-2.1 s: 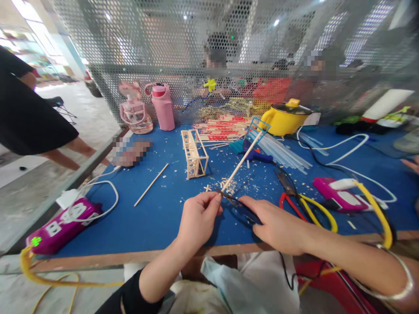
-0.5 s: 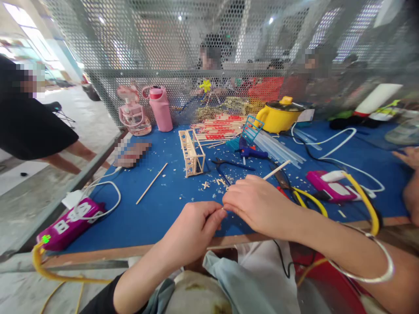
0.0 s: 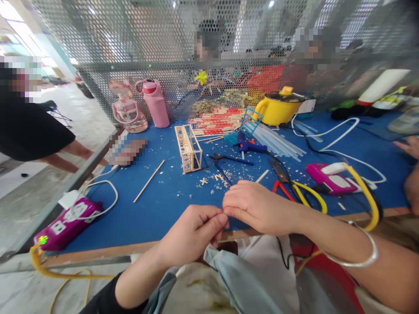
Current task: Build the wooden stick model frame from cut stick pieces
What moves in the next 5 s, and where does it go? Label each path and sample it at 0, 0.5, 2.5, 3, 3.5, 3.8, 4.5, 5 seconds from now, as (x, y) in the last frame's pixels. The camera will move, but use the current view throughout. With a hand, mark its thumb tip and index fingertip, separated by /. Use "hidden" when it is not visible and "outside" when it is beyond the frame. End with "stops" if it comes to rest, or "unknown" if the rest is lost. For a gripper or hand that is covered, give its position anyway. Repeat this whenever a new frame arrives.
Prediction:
short wooden stick piece: hidden (224, 213) (219, 192) (263, 210) (310, 208) (238, 189) (212, 190) (217, 187)
red and yellow scissors: (288, 186) (288, 186) hidden (342, 206) (348, 190) (334, 207) (254, 152) (257, 137)
blue hot glue gun: (247, 144) (247, 144) (247, 144) (247, 144) (247, 144) (247, 144) (244, 142) (243, 133)
left hand: (228, 214)/(224, 238) (227, 207)/(231, 221) (219, 194)/(222, 208) (268, 212)/(265, 229) (321, 209)/(312, 225) (239, 194)/(243, 208) (214, 190)/(214, 206) (218, 187)/(217, 205)
right hand: (224, 210)/(233, 220) (232, 201)/(233, 216) unknown

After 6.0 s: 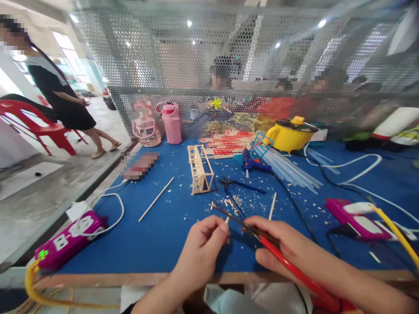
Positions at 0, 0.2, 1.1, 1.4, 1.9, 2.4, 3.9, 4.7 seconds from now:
short wooden stick piece: (227, 221) (226, 223) (225, 222) (227, 221) (226, 222) (229, 230) (227, 229) (217, 214)
red and yellow scissors: (263, 239) (261, 239) (259, 241) (256, 236) (257, 245) (260, 251) (265, 254) (308, 244)
left hand: (227, 221)/(228, 241) (227, 224)/(229, 241) (227, 221)/(229, 243) (229, 221)/(233, 225) (228, 227)/(231, 226) (224, 234)/(232, 231) (228, 234)/(231, 234) (218, 219)/(217, 213)
right hand: (252, 254)/(241, 234) (249, 254)/(241, 237) (242, 255)/(238, 238) (244, 254)/(240, 228) (243, 270)/(241, 236) (245, 282)/(242, 236) (250, 259)/(249, 244) (300, 239)/(318, 246)

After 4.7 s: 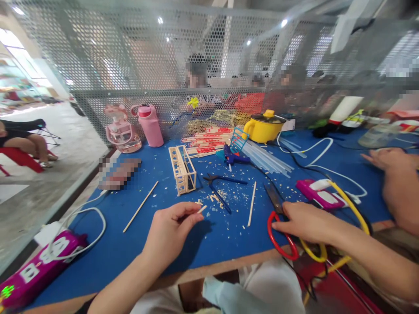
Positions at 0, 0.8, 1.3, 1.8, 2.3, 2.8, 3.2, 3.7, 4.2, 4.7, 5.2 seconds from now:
short wooden stick piece: (202, 209) (193, 186) (183, 153) (173, 173) (188, 175) (184, 178) (180, 180) (176, 182) (178, 189) (176, 186) (225, 254)
red and yellow scissors: (283, 222) (270, 213) (270, 213) (270, 213) (270, 213) (279, 215) (259, 193) (256, 196) stops
wooden stick model frame: (183, 169) (183, 169) (178, 180) (179, 207) (176, 204) (174, 205) (174, 204) (176, 210) (175, 211) (176, 212) (181, 209)
left hand: (202, 215)/(202, 209) (191, 184)/(192, 183) (177, 172)/(181, 168) (173, 188)/(179, 191) (173, 187)/(178, 192) (173, 187)/(177, 193) (176, 188)/(180, 194) (175, 188)/(181, 196) (176, 196)/(177, 202) (172, 183)/(182, 197) (208, 270)/(220, 275)
right hand: (277, 220)/(291, 222) (202, 183)/(198, 191) (182, 153)/(183, 153) (171, 174)/(176, 179) (185, 174)/(188, 177) (287, 242)/(285, 249) (256, 217)/(255, 224) (176, 182)/(182, 189) (178, 189)/(185, 195) (174, 184)/(181, 190) (223, 250)/(221, 257)

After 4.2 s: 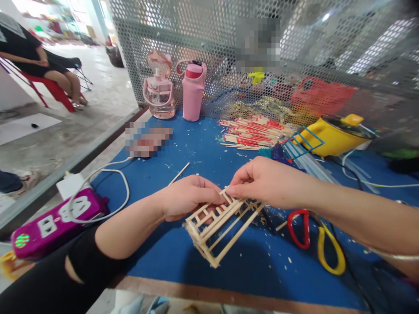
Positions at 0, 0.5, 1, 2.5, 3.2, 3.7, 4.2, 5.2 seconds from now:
short wooden stick piece: (227, 189) (226, 186) outside (319, 291) (322, 313) (308, 266) (321, 284) (319, 302)
red and yellow scissors: (316, 229) (316, 229) (316, 229) outside (375, 308) outside outside outside
wooden stick model frame: (223, 222) (222, 223) (233, 224) stops
left hand: (228, 202)/(227, 210) (218, 178)/(231, 202) unknown
right hand: (227, 190)/(234, 200) (226, 183)/(231, 193) outside (385, 312)/(373, 268) (340, 313)/(329, 267) outside/(328, 305) unknown

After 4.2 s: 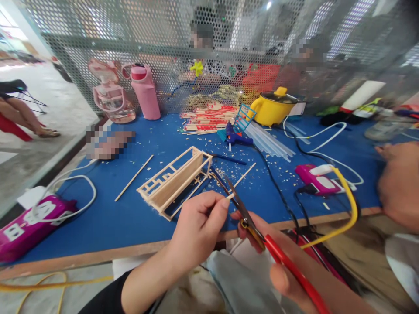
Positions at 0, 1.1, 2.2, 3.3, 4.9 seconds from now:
short wooden stick piece: (230, 197) (235, 211) (212, 232) (175, 163) (234, 196)
red and yellow scissors: (259, 235) (255, 240) (266, 207) (251, 188) (251, 188)
left hand: (228, 201)/(233, 218) (231, 216)/(226, 232) (204, 236)/(197, 259) (168, 169)/(179, 154) (145, 197)/(154, 217)
right hand: (291, 277)/(229, 211) (243, 241)/(246, 247) (242, 185)/(231, 177) (177, 162)/(174, 158) (232, 203)/(228, 203)

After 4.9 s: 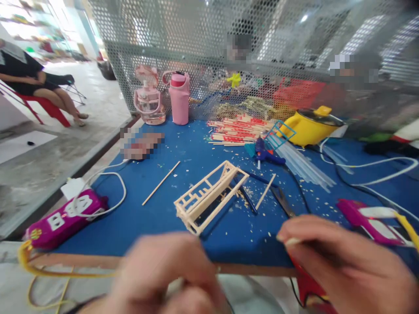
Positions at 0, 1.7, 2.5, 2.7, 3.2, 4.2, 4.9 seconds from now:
short wooden stick piece: (292, 242) (271, 238) (288, 254) (292, 260) (297, 272) (290, 290) (271, 259)
red and yellow scissors: (293, 222) (315, 295) outside (318, 308) outside hidden (275, 208)
left hand: (209, 235)/(208, 256) (267, 236)/(261, 265) (292, 266)/(294, 290) (293, 271)/(296, 294) (297, 285)/(293, 305) (288, 294)/(276, 313) (279, 267)/(265, 295)
right hand: (287, 249)/(286, 249) outside/(284, 266) outside/(281, 266) (294, 306)/(282, 269) outside/(287, 309) unknown

